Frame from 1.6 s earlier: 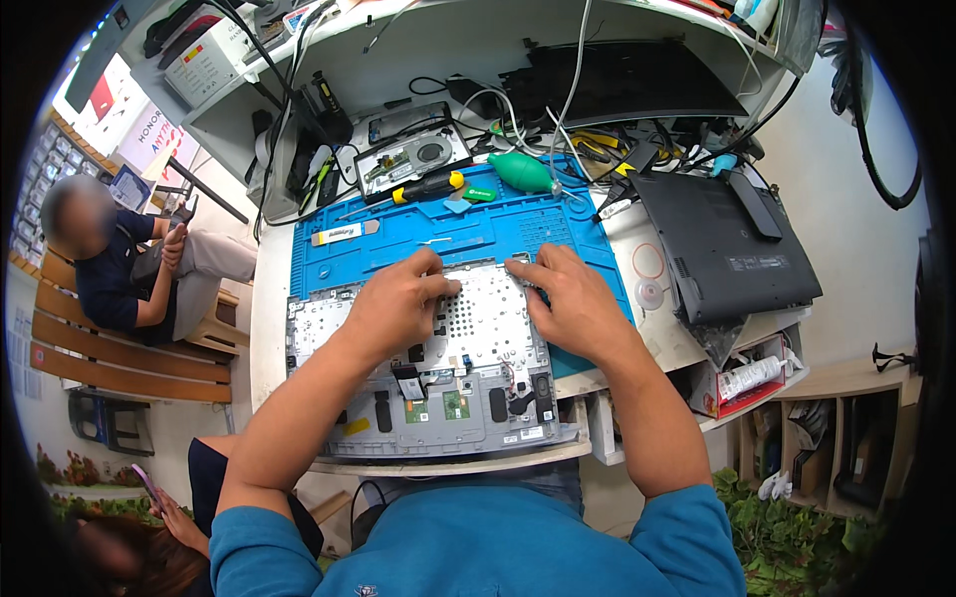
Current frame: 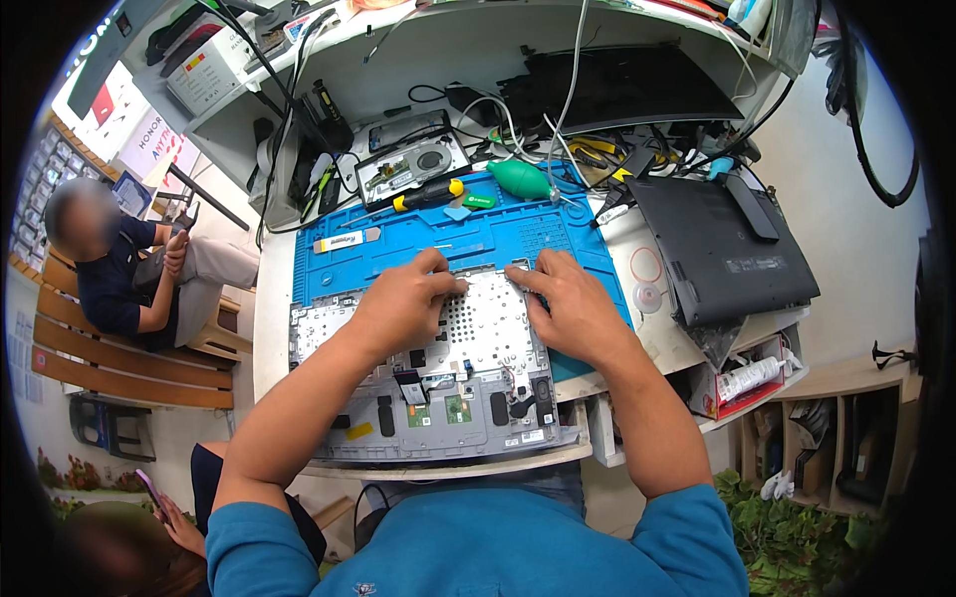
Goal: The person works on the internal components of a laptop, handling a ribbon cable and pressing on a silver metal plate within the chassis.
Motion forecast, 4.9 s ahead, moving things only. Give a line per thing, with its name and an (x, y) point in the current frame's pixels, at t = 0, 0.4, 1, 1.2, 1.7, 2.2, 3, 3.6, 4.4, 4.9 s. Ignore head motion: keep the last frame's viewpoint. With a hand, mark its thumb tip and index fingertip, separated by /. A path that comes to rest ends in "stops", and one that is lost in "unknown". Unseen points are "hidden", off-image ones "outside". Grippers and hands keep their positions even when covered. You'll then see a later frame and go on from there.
left hand: (436, 301)/(460, 291) (434, 306)/(454, 296) (456, 300)/(475, 291) (450, 294)/(469, 284) (444, 308)/(465, 301) (450, 316)/(467, 308) (452, 323)/(464, 314) (454, 323)/(464, 312) (443, 305)/(463, 303) (436, 295)/(464, 296)
right hand: (536, 300)/(513, 274) (536, 300)/(512, 275) (534, 301)/(511, 275) (533, 301)/(513, 270) (533, 301)/(519, 258) stops

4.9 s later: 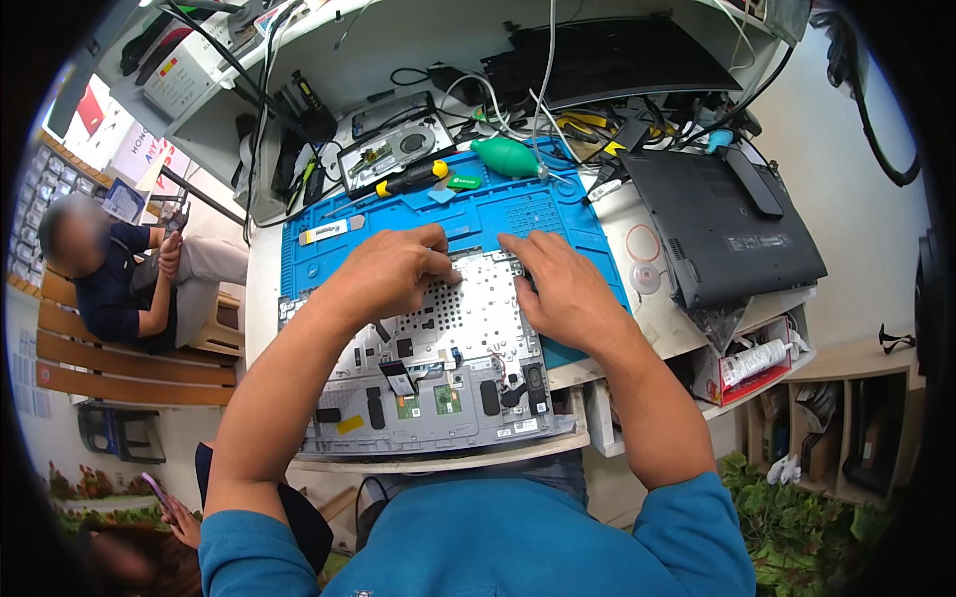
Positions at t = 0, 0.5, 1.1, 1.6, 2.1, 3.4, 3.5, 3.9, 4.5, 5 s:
thin metal hand tool: hidden hidden hidden hidden (376, 232) (446, 184) (442, 184) hidden hidden hidden
left hand: (424, 282)/(452, 281) (420, 290)/(449, 283) (420, 289)/(454, 283) (420, 295)/(455, 284) (420, 288)/(456, 283) (443, 266)/(462, 277) (442, 264)/(461, 276) (427, 270)/(453, 266) (433, 301)/(452, 289) (441, 299)/(457, 293)

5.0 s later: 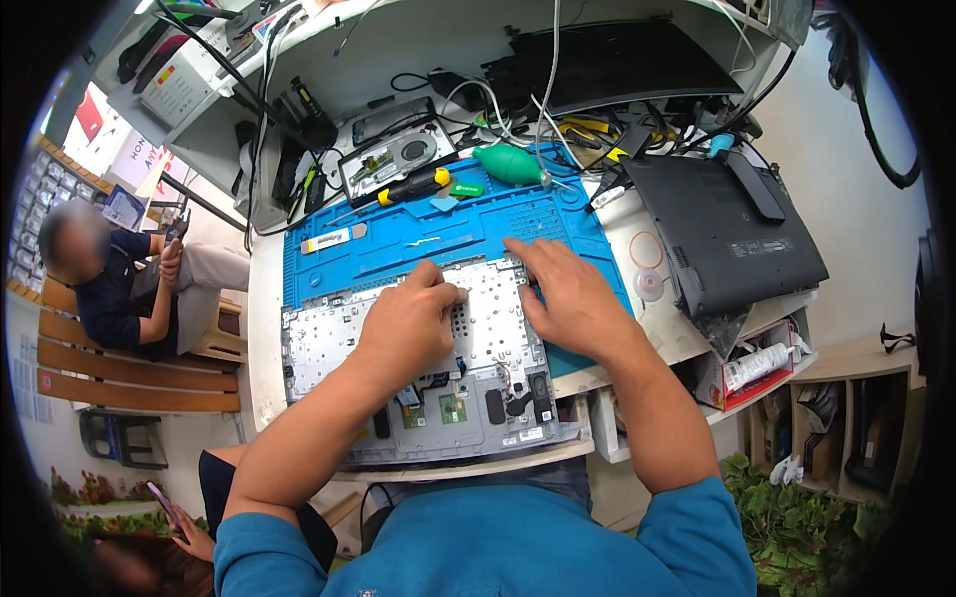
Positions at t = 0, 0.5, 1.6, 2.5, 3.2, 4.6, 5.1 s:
left hand: (445, 308)/(461, 301) (437, 295)/(451, 284) (454, 285)/(469, 273) (459, 309)/(483, 301) (457, 316)/(482, 308) (456, 306)/(486, 302) (456, 301)/(487, 297)

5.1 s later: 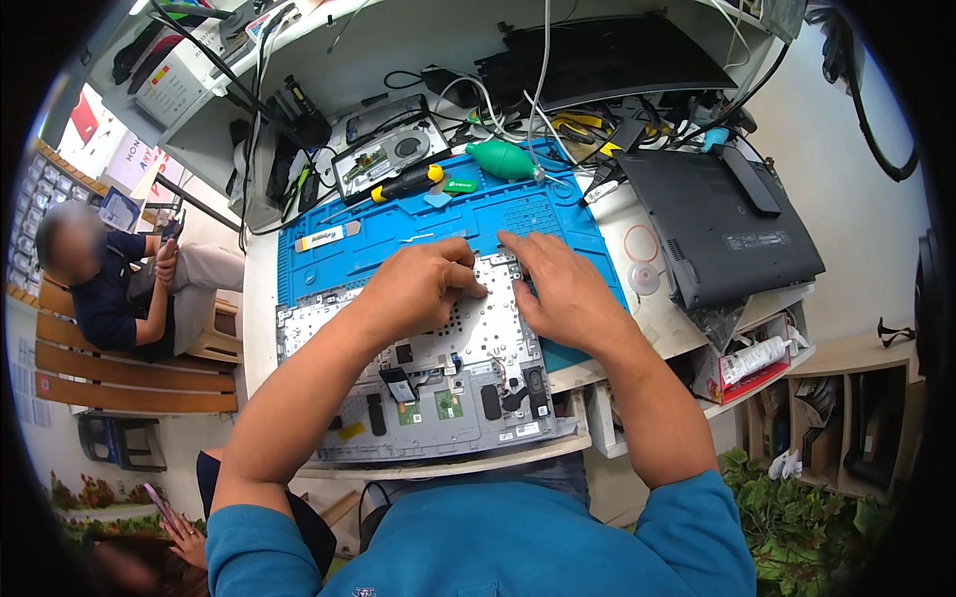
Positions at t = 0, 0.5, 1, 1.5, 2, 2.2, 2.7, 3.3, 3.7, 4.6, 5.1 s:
thin metal hand tool: hidden (426, 276) (443, 285) (442, 292) (441, 298) (427, 304) hidden hidden hidden (411, 242) (423, 235)
left hand: (450, 297)/(481, 293) (447, 284)/(461, 274) (450, 296)/(468, 286) (455, 316)/(478, 309) (453, 311)/(474, 300) (440, 315)/(460, 305) (447, 332)/(469, 327) (434, 329)/(471, 326) (433, 325)/(470, 325) (435, 316)/(476, 323) (440, 310)/(475, 323)
right hand: (522, 285)/(508, 238) (518, 286)/(510, 241) (508, 292)/(510, 247) (512, 286)/(511, 241) (513, 284)/(512, 240) (510, 287)/(511, 238) (502, 304)/(512, 240) stops

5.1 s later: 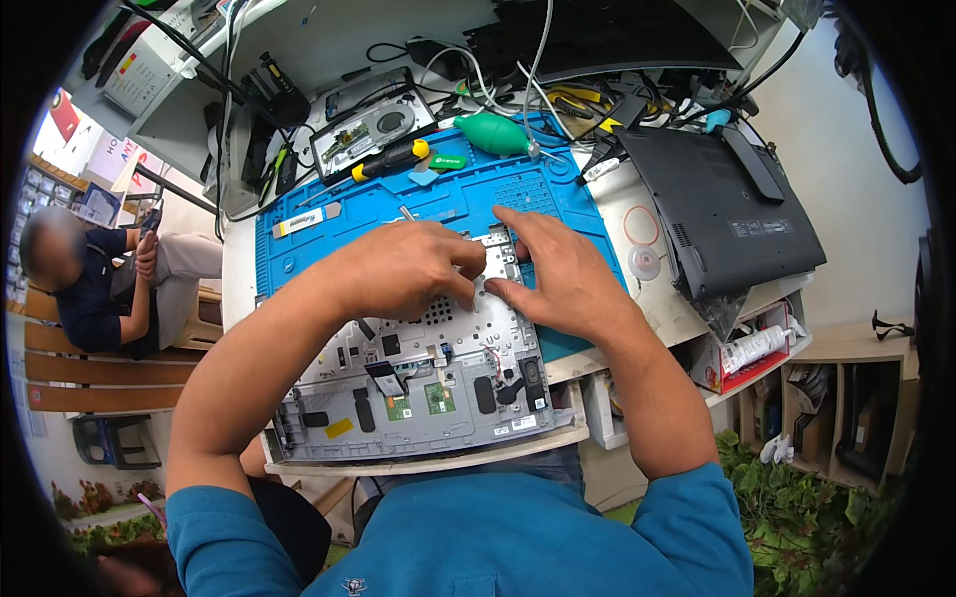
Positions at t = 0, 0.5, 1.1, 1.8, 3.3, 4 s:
left hand: (428, 295)/(466, 309) (432, 315)/(464, 310) (437, 324)/(460, 315) (443, 326)/(462, 319) (451, 311)/(465, 311) (445, 317)/(465, 310)
right hand: (499, 287)/(503, 214) (497, 286)/(503, 215) (498, 286)/(502, 214) (493, 285)/(501, 210) (482, 596)/outside (527, 238)/(508, 220)

